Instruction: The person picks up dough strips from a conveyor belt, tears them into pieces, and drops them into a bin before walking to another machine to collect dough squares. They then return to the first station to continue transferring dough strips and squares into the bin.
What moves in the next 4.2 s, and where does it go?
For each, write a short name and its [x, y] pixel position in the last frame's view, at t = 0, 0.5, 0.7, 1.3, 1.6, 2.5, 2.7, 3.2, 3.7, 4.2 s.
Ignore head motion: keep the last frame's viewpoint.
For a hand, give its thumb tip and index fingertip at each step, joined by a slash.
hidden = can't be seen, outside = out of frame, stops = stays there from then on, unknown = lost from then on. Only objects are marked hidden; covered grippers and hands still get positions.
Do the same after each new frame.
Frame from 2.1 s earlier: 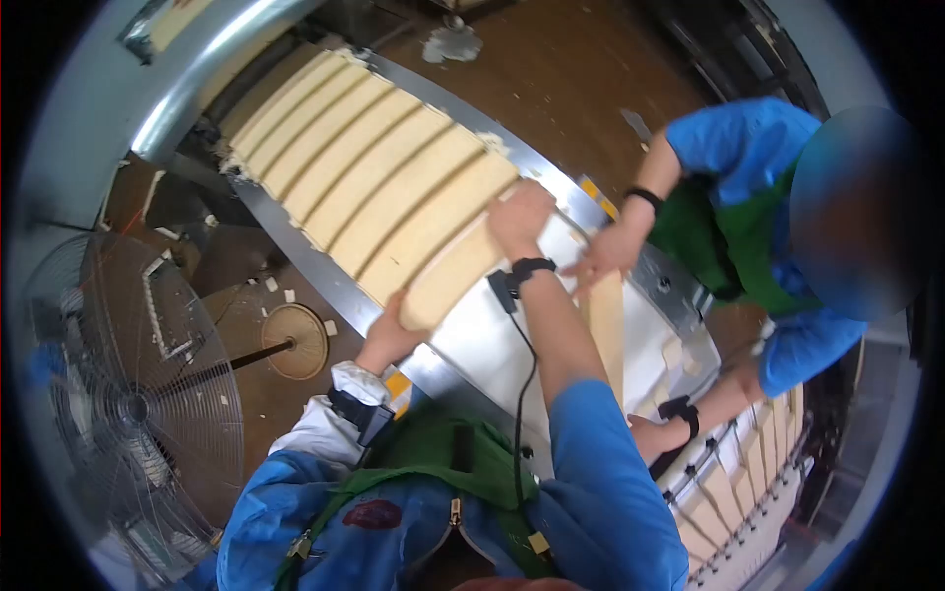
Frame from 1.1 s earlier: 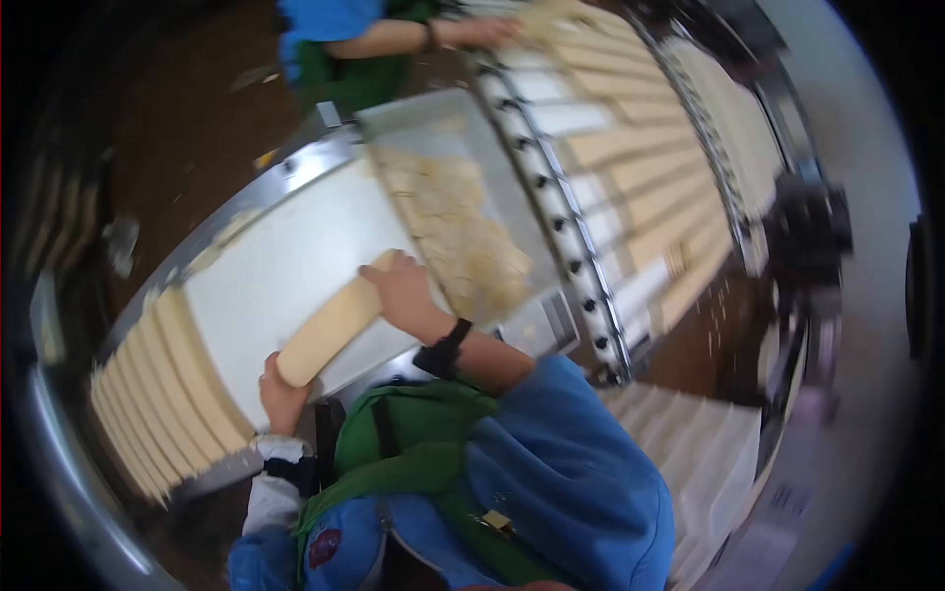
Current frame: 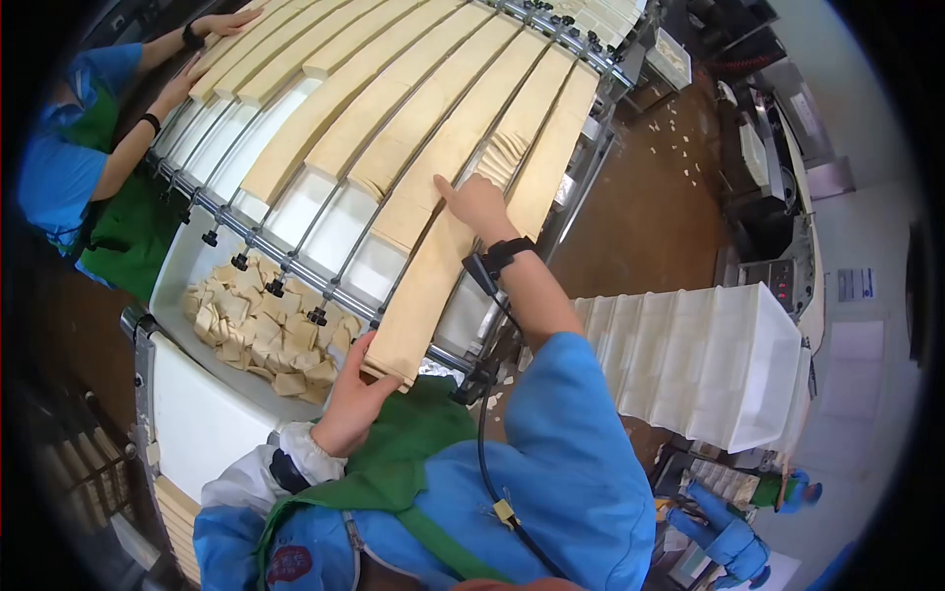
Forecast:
long stacked dough strip: [424, 288] [446, 250] [451, 237] [449, 246] [453, 228] hidden hidden hidden hidden hidden
torn dough end piece: hidden hidden hidden [418, 311] [332, 350] hidden hidden hidden hidden hidden
left hand: [400, 378]/[379, 334] [423, 336]/[400, 298] [422, 324]/[398, 291] [417, 306]/[402, 305] [326, 365]/[309, 361] [384, 449]/[383, 439] [453, 444]/[452, 439] [647, 485]/[655, 473] [708, 458]/[707, 450] [741, 382]/[736, 376]
right hand: [434, 182]/[468, 195] [467, 164]/[514, 150] [481, 166]/[531, 152] [448, 207]/[483, 167] [410, 306]/[422, 244] [458, 424]/[484, 392] [529, 469]/[544, 452] [623, 518]/[624, 514] [675, 504]/[673, 503] [743, 434]/[744, 432]

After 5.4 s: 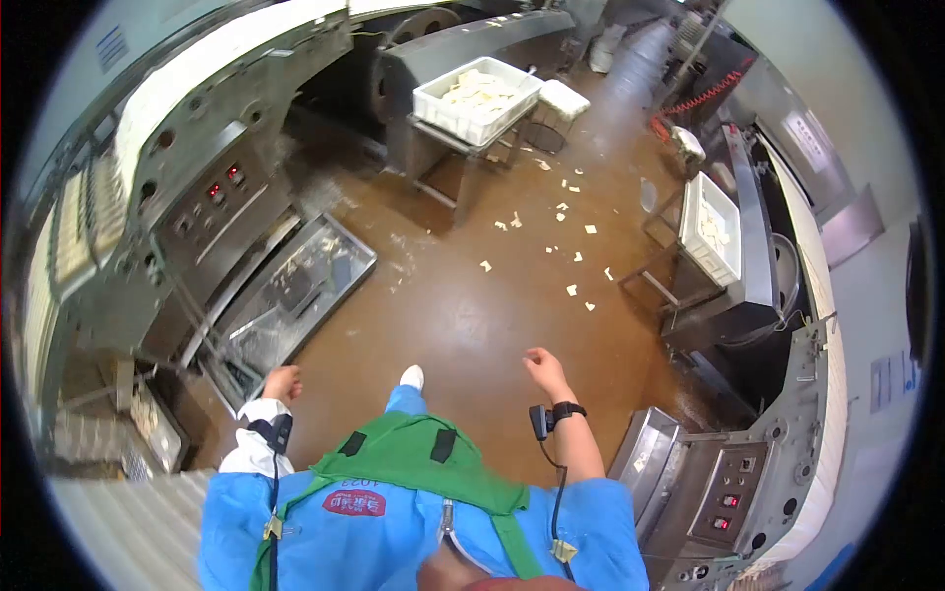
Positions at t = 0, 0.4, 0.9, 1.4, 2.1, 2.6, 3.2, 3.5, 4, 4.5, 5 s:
thin metal rod with loop handle: hidden hidden [557, 53] [549, 50] [523, 41] [515, 55] hidden hidden hidden hidden hidden
handful of dough squares: hidden hidden hidden hidden hidden hidden outside outside outside outside [354, 4]
left hand: [298, 373]/[297, 375] [461, 169]/[456, 169] [509, 122]/[505, 124] [534, 76]/[521, 72] [516, 62]/[514, 64] [526, 70]/[526, 73] outside outside outside outside/[357, 1] [360, 5]/[355, 8]
right hand: [523, 360]/[529, 355] [607, 378]/[605, 388] [591, 113]/[589, 112] [629, 164]/[628, 166] [534, 38]/[532, 39] outside outside outside outside outside outside

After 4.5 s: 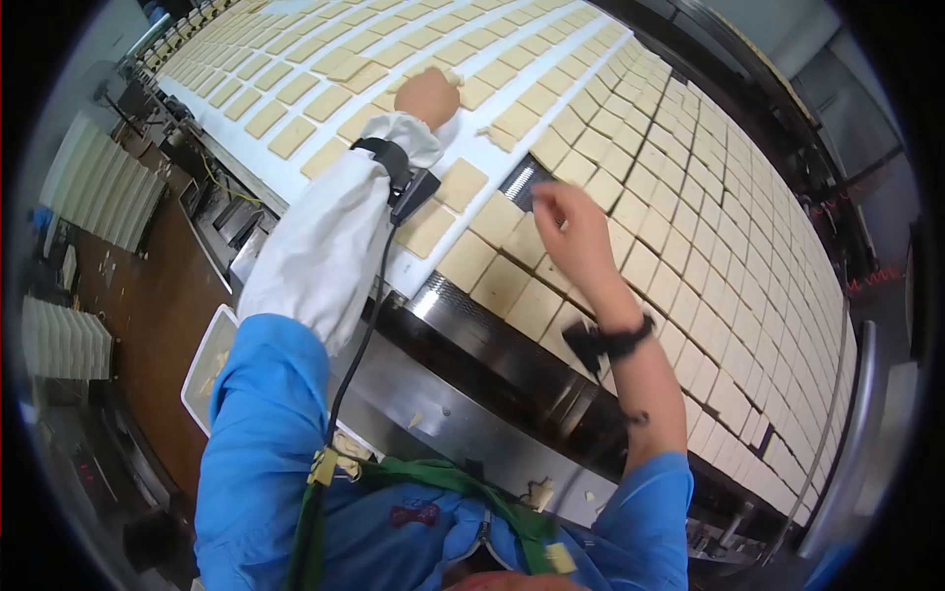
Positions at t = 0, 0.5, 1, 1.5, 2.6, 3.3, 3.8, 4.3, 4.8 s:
thin metal rod with loop handle: hidden hidden hidden hidden hidden [238, 454] [219, 443] [191, 421] [166, 397]
handful of dough squares: [444, 80] [436, 92] [253, 364] hidden hidden hidden hidden hidden hidden
small dough scrap: [499, 137] [496, 140] [235, 298] hidden hidden hidden hidden hidden hidden
pale dough square: [344, 66] [344, 66] [344, 66] [364, 92] hidden hidden hidden hidden hidden
left hand: [445, 90]/[435, 91] [439, 107]/[422, 104] [226, 368]/[235, 346] [241, 380]/[241, 352] [218, 367]/[220, 337] [200, 500]/[192, 486] [163, 511]/[159, 501] [112, 409]/[112, 400] [104, 322]/[106, 314]
right hand: [536, 209]/[538, 192] [497, 145]/[502, 142] [248, 300]/[238, 280] [394, 109]/[421, 110] [299, 376]/[302, 362] [254, 465]/[252, 441] [242, 480]/[248, 449] [149, 357]/[154, 342] [161, 323]/[167, 323]

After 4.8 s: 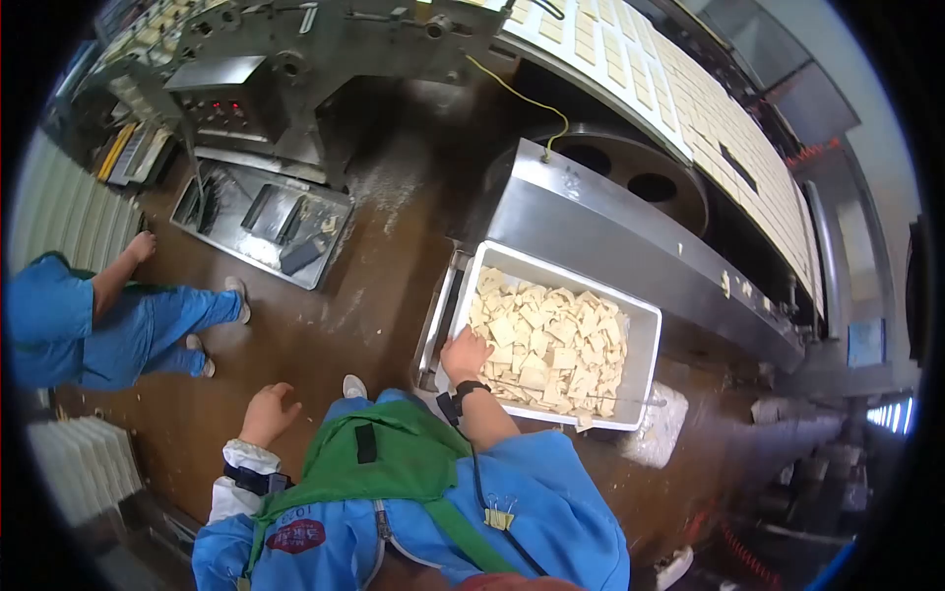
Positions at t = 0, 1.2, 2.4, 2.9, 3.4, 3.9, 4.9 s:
left hand: [298, 406]/[289, 388] [341, 159]/[328, 165] [235, 283]/[234, 285] [203, 453]/[204, 455] [105, 439]/[105, 440] [91, 447]/[93, 447] [63, 383]/[65, 380]
right hand: [450, 338]/[466, 332] [604, 28]/[613, 36] [300, 135]/[295, 122] [121, 349]/[113, 343] [70, 373]/[66, 366] [56, 387]/[54, 377] [57, 350]/[59, 340]

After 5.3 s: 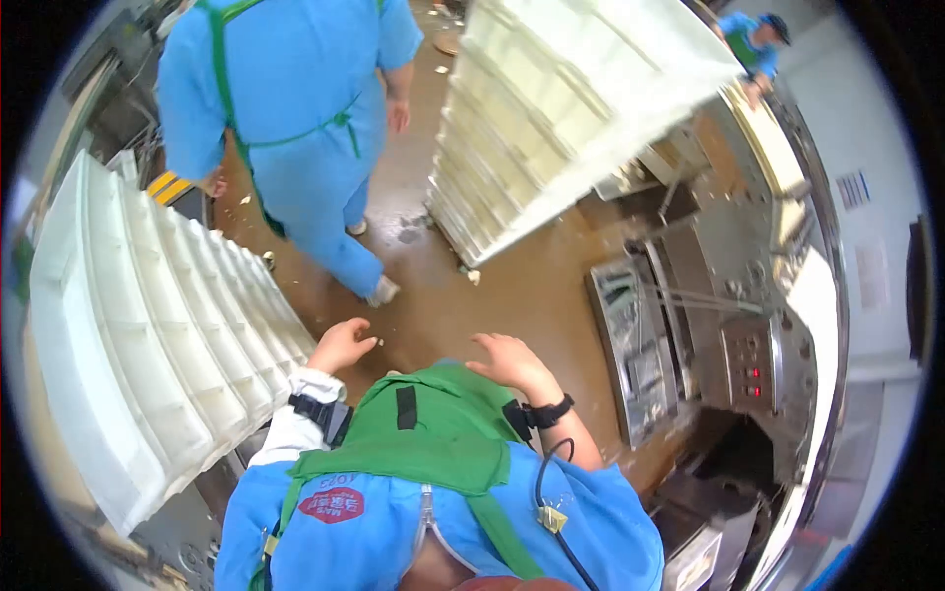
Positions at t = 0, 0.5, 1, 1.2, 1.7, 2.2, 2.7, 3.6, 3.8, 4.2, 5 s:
long stacked dough strip: hidden hidden hidden hidden hidden hidden [651, 2] [661, 6] [661, 9] [665, 11] [717, 45]
left hand: [374, 341]/[365, 326] [327, 192]/[321, 185] [331, 77]/[328, 78] [390, 37]/[390, 39] [489, 12]/[491, 17] [543, 4]/[543, 8] [597, 10]/[594, 12] outside outside outside/[656, 3] [705, 27]/[711, 28]
right hand: [471, 367]/[476, 337] [464, 230]/[478, 227] [427, 193]/[432, 199] [405, 186]/[406, 196] [453, 124]/[450, 133] [598, 35]/[605, 40] [691, 41]/[703, 51] outside/[677, 2] [668, 5]/[676, 9] [674, 7]/[681, 12] [731, 57]/[738, 58]

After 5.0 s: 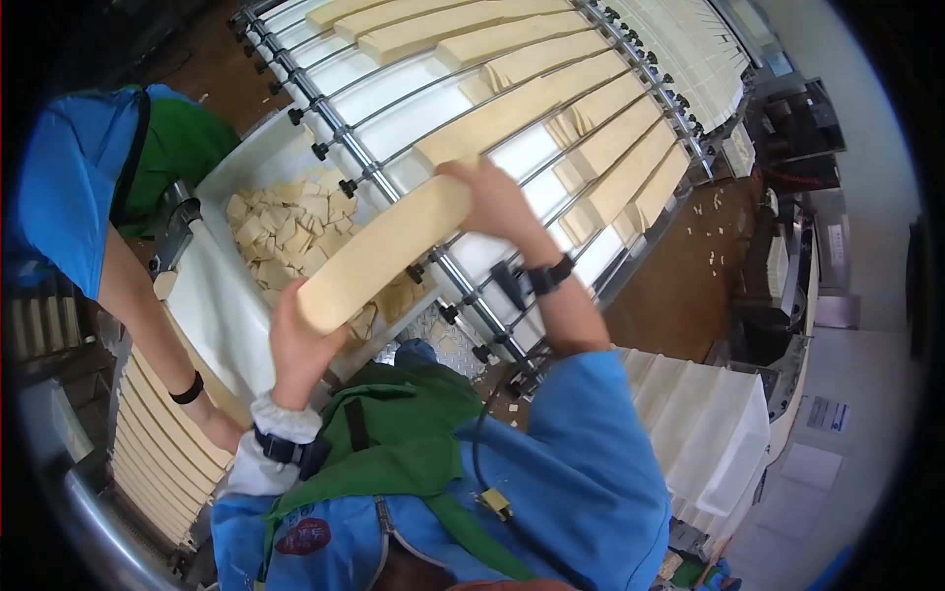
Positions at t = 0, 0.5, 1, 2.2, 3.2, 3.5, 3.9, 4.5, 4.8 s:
long stacked dough strip: [387, 251] [472, 189] [505, 169] [522, 147] stops
long stacked dough strip: [180, 418] [180, 418] [180, 418] [198, 374] [246, 345] [299, 308] [480, 254] [509, 217] [509, 216]
left hand: [337, 321]/[302, 282] [434, 220]/[408, 198] [466, 198]/[454, 195] [241, 433]/[221, 437] [245, 409]/[215, 389] [271, 379]/[242, 347] [458, 317]/[434, 277] [477, 260]/[464, 251] [482, 247]/[472, 244]
right hand: [454, 212]/[439, 174] [515, 112]/[544, 129] [558, 122]/[593, 128] [162, 371]/[142, 349] [250, 337]/[207, 289] [332, 283]/[309, 258] [536, 221]/[521, 181] [552, 160]/[579, 151] [524, 215]/[546, 182]

